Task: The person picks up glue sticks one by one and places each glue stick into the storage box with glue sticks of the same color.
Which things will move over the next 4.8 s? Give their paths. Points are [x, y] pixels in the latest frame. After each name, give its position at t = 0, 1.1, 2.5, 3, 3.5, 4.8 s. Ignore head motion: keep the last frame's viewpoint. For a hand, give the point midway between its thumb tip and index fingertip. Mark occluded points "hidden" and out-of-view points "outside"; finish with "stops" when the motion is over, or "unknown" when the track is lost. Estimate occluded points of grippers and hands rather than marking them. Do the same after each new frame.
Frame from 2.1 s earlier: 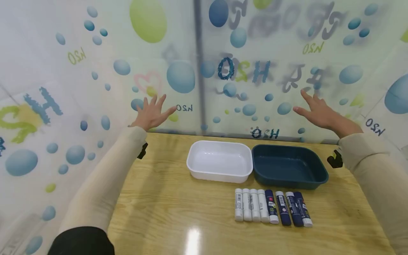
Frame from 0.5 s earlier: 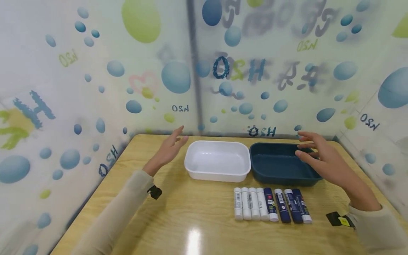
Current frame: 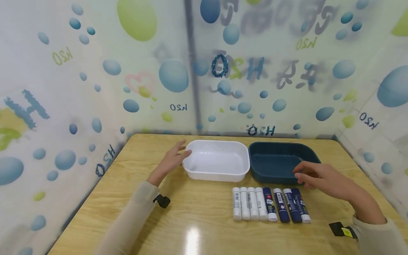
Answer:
dark blue glue stick: [301, 205] [301, 205] [306, 206] [309, 206] [314, 201] [325, 180]
right hand: [292, 175] [297, 203] [296, 201] [297, 201] [303, 194] [317, 172]

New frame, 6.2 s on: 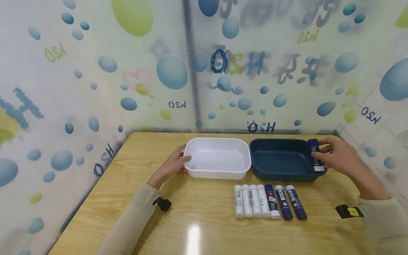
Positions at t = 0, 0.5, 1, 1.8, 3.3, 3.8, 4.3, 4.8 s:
dark blue glue stick: [316, 155] [317, 150] [317, 150] [311, 143] [304, 157] [305, 162] stops
right hand: [313, 148] [312, 141] [310, 141] [303, 135] [296, 150] [296, 156] stops

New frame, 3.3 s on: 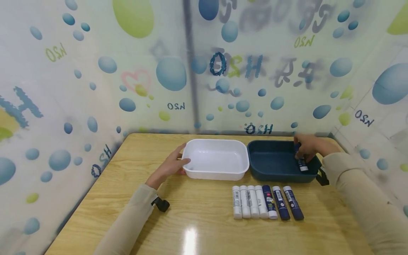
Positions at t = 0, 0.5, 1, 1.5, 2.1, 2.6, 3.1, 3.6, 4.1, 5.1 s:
dark blue glue stick: [301, 157] [302, 163] stops
right hand: [293, 151] [293, 157] [292, 158] [294, 157] [289, 145] [284, 157] [279, 173] [278, 180] [281, 187] [281, 195]

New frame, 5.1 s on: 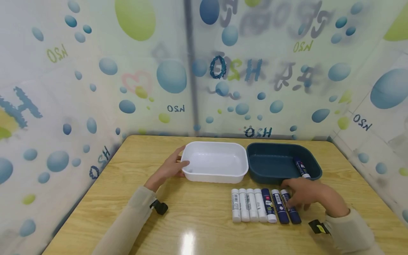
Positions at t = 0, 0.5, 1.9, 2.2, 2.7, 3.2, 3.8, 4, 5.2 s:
dark blue glue stick: [291, 207] [290, 206] [297, 196] [297, 193] [299, 178] [297, 156] [297, 151] [296, 152] [295, 162]
right hand: [280, 198] [279, 200] [285, 194] [284, 190] [286, 174] [288, 151] [287, 146] [286, 147] [286, 158]

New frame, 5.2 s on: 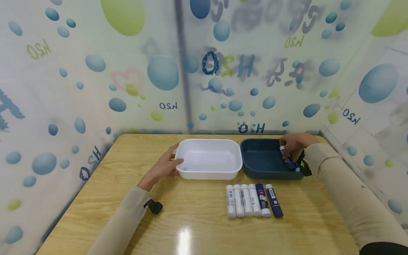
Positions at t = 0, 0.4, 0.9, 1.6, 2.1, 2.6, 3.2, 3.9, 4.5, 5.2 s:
right hand: [279, 154] [279, 154] [281, 156] [281, 155] [282, 148] [278, 153] [270, 174] [267, 187] [267, 194] [268, 196]

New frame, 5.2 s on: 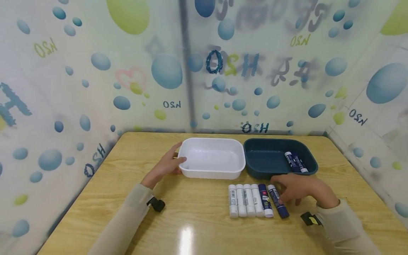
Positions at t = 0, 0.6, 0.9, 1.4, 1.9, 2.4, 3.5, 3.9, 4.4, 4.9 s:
dark blue glue stick: [279, 201] [279, 201] [280, 201] [281, 199] [281, 195] [285, 188] [285, 154] [285, 149] [285, 152] [285, 159]
right hand: [271, 197] [270, 197] [271, 197] [269, 197] [270, 194] [273, 186] [274, 150] [274, 144] [275, 148] [276, 155]

